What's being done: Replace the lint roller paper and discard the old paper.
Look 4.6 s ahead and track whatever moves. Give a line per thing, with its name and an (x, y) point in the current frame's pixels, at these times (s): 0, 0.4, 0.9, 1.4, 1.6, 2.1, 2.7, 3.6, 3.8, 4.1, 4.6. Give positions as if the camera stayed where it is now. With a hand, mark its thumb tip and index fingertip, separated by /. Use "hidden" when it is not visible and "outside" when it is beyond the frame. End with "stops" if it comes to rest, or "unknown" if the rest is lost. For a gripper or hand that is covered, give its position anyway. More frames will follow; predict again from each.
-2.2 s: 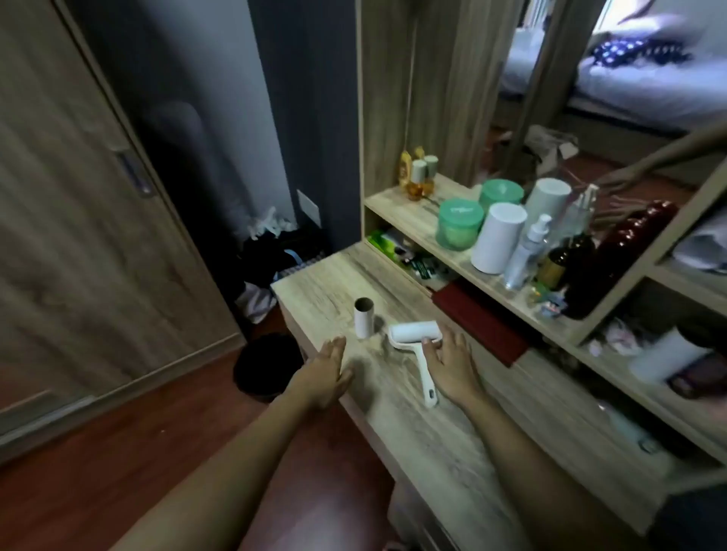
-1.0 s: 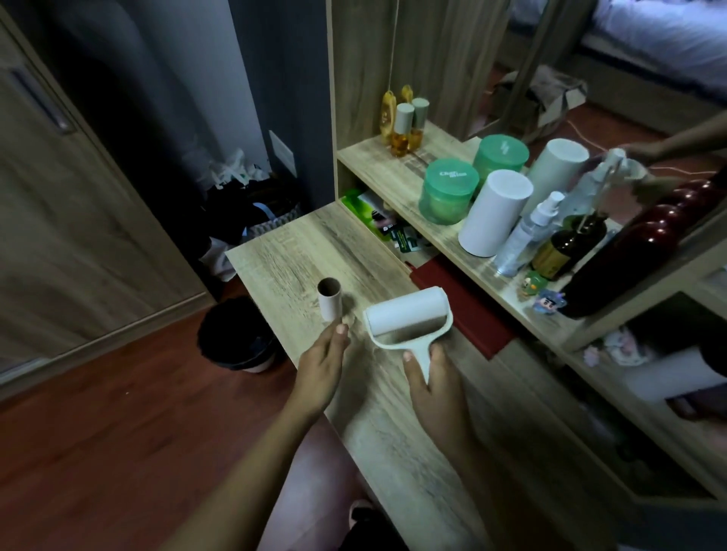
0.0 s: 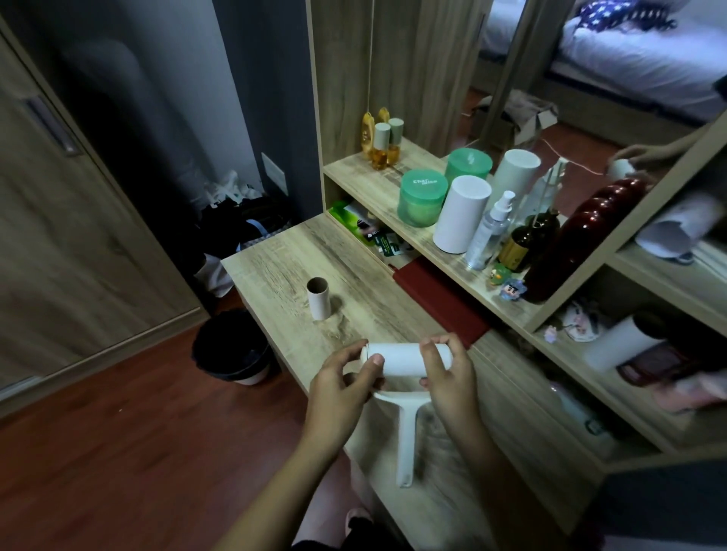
white lint roller handle: (408, 409) (412, 406) (412, 402) (410, 396) (406, 398) (403, 400) (392, 388) (413, 396) (411, 394) (415, 396) (437, 395)
white lint paper roll: (406, 359) (410, 354) (414, 350) (416, 340) (418, 338) (412, 335) (380, 327) (381, 332) (381, 333) (391, 340) (356, 319)
left hand: (379, 358)/(369, 342) (394, 360)/(371, 344) (399, 357)/(370, 338) (396, 345)/(370, 326) (399, 339)/(377, 326) (387, 333)/(377, 308) (362, 324)/(355, 312) (360, 320)/(356, 322) (360, 322)/(358, 328) (367, 330)/(374, 334) (337, 312)/(329, 316)
right hand: (422, 338)/(424, 342) (431, 338)/(428, 338) (438, 334)/(434, 334) (440, 328)/(438, 327) (443, 330)/(438, 328) (436, 324)/(437, 327) (421, 338)/(418, 302) (432, 321)/(406, 303) (426, 319)/(405, 296) (429, 321)/(411, 295) (443, 340)/(432, 338)

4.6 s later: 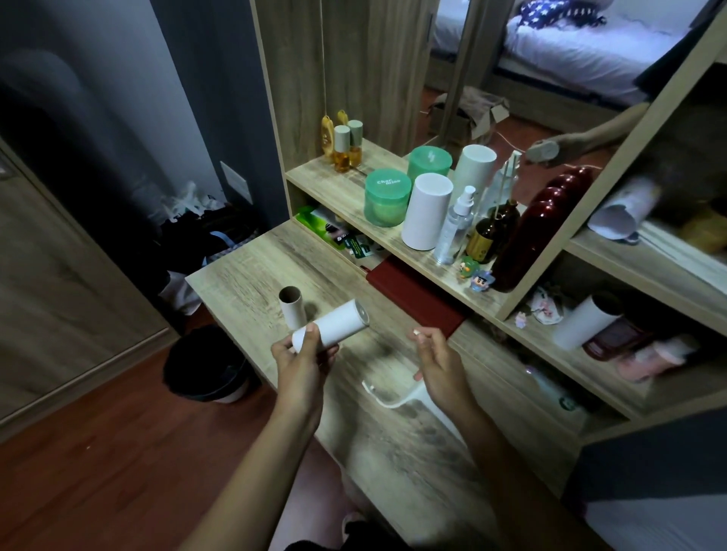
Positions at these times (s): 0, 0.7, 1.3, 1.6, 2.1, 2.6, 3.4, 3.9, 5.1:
white lint paper roll: (332, 326) (342, 335) (341, 344) (329, 345) (293, 352) (319, 355) (372, 359) (400, 337) (237, 371)
round white end cap: (362, 312) (375, 320) (376, 330) (377, 321) (369, 340) stops
round white end cap: hidden hidden hidden hidden hidden (285, 348) (345, 355) (346, 354) (345, 363)
left hand: (312, 321)/(304, 325) (325, 324)/(320, 331) (325, 334)/(320, 341) (312, 336)/(306, 343) (276, 343)/(271, 349) (313, 346)/(291, 338) (352, 360)/(344, 330) (356, 358)/(343, 336) (156, 411)/(141, 389)
right hand: (420, 337)/(410, 337) (405, 343)/(402, 347) (371, 339)/(367, 310) (371, 332)/(370, 304) (371, 348)/(362, 321) (360, 363)/(356, 321) (370, 378)/(369, 343) (398, 350)/(404, 325) (193, 401)/(221, 373)

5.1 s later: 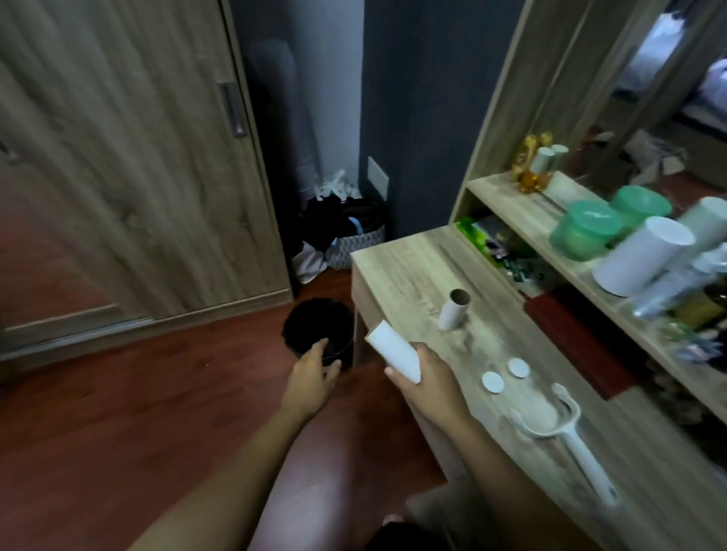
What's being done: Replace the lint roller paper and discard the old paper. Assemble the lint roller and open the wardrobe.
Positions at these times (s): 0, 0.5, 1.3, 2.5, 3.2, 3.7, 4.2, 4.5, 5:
white lint paper roll: (394, 351) (340, 320) (329, 352) stops
white lint paper roll: (454, 309) (454, 309) (454, 309) (454, 309) (454, 309) (456, 302) (452, 319) (462, 328) (493, 330)
round white end cap: (518, 367) (518, 367) (518, 367) (518, 367) (518, 367) (513, 372) (506, 342) (501, 339) (533, 341)
left hand: (335, 361)/(323, 338) (292, 298)/(285, 291) (291, 323)/(283, 320) (297, 238)/(296, 234) (440, 290)/(420, 272) (466, 308)/(460, 285) (445, 302)/(426, 293) (448, 316)/(446, 317) (479, 315)/(483, 317)
right hand: (382, 365)/(402, 348) (322, 301)/(338, 313) (316, 336)/(326, 337) (322, 253)/(343, 243) (494, 356)/(495, 337) (520, 379)/(508, 356) (508, 353)/(508, 332) (502, 354)/(502, 327) (531, 357)/(535, 330)

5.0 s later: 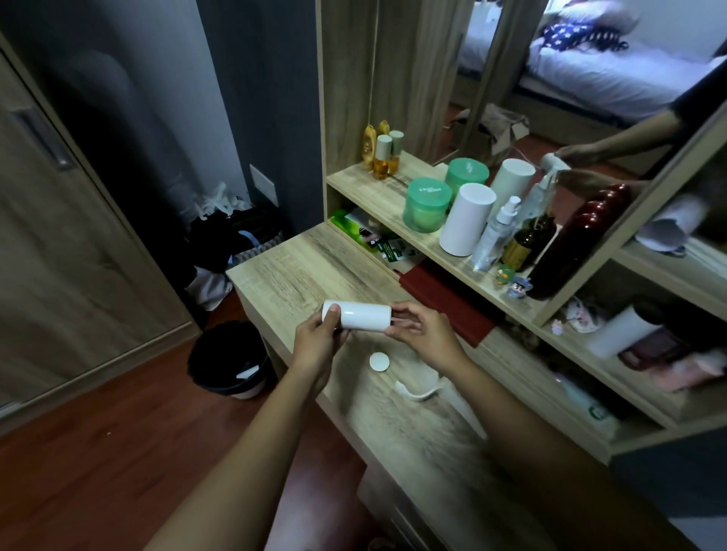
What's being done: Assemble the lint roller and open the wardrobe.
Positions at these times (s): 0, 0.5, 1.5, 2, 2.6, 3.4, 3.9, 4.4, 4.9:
white lint roller handle: (444, 386) (444, 386) (444, 386) (444, 386) (444, 386) (444, 386) (434, 382) (441, 353) (439, 354)
white lint paper roll: (357, 316) (403, 300) (425, 329) (420, 327) (407, 300) (382, 314) (376, 315) (395, 341) (397, 344)
round white end cap: (379, 361) (379, 361) (400, 312) (393, 314) hidden hidden hidden hidden hidden
left hand: (336, 306)/(344, 306) (358, 303)/(359, 291) (399, 314)/(401, 313) (392, 318)/(394, 317) (419, 296)/(389, 284) (387, 302)/(364, 300) (384, 306)/(360, 298) (405, 337)/(392, 312) (406, 340)/(392, 310)
right hand: (388, 332)/(390, 306) (419, 325)/(424, 302) (444, 352)/(446, 332) (441, 353)/(442, 326) (420, 330)/(433, 303) (435, 318)/(447, 301) (439, 358)/(436, 374) (438, 316)/(430, 328) (438, 314)/(432, 327)

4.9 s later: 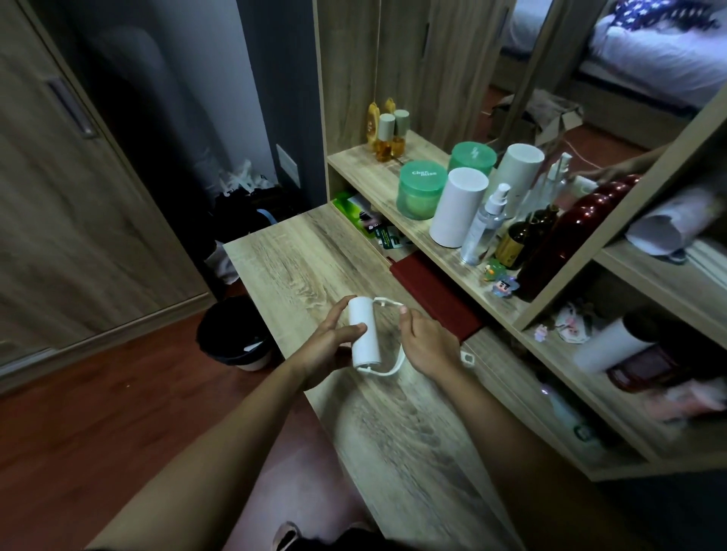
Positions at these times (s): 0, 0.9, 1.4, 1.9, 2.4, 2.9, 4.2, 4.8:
white lint roller handle: (402, 347) (389, 348) (386, 349) (381, 345) (378, 349) (364, 347) (360, 339) (208, 314)
white lint paper roll: (363, 332) (353, 327) (357, 328) (351, 328) (354, 327) (353, 305) (354, 300) (217, 278)
left hand: (367, 328)/(360, 297) (372, 343)/(358, 296) (375, 346)/(360, 298) (367, 346)/(353, 305) (366, 350)/(348, 325) (362, 331)/(353, 286) (359, 315)/(334, 251) (211, 299)/(208, 265)
right hand: (403, 305)/(402, 319) (387, 303)/(388, 317) (381, 302)/(375, 323) (386, 319)/(388, 359) (384, 327)/(382, 369) (375, 344)/(365, 373) (374, 345)/(358, 358) (237, 316)/(238, 332)

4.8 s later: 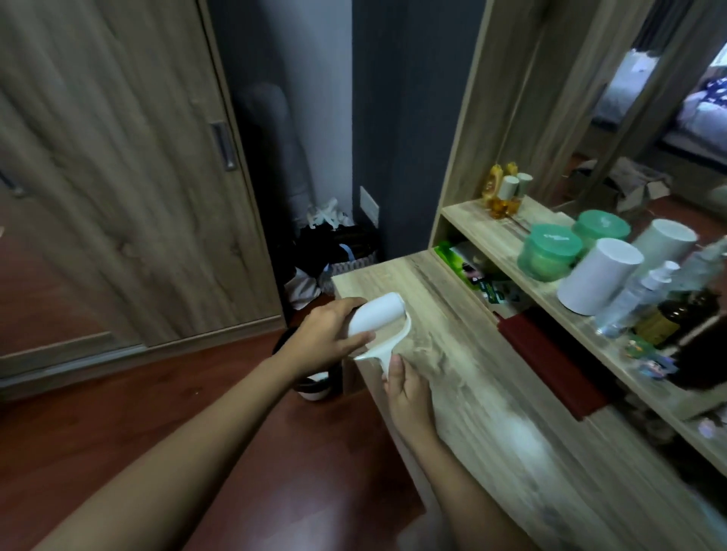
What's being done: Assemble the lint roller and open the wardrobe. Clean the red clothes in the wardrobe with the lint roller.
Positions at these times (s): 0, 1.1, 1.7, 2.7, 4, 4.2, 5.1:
white lint roller handle: (384, 351) (271, 166) (242, 154) (125, 133) (61, 110) (56, 92) (68, 77)
white lint paper roll: (376, 315) (265, 148) (240, 136) (116, 113) (49, 88) (41, 71) (51, 54)
wooden sliding wardrobe door: (136, 193) (136, 193) (118, 79) outside outside stops
red polo shirt: hidden hidden hidden (47, 76) outside (5, 50) outside
left hand: (376, 335)/(367, 301) (218, 174)/(226, 160) (210, 153)/(209, 157) (65, 169)/(60, 174) outside outside outside
right hand: (396, 355)/(380, 368) (277, 166)/(269, 181) (246, 156)/(235, 163) (129, 131)/(121, 150) (65, 109)/(61, 131) (47, 94)/(56, 114) (62, 86)/(60, 86)

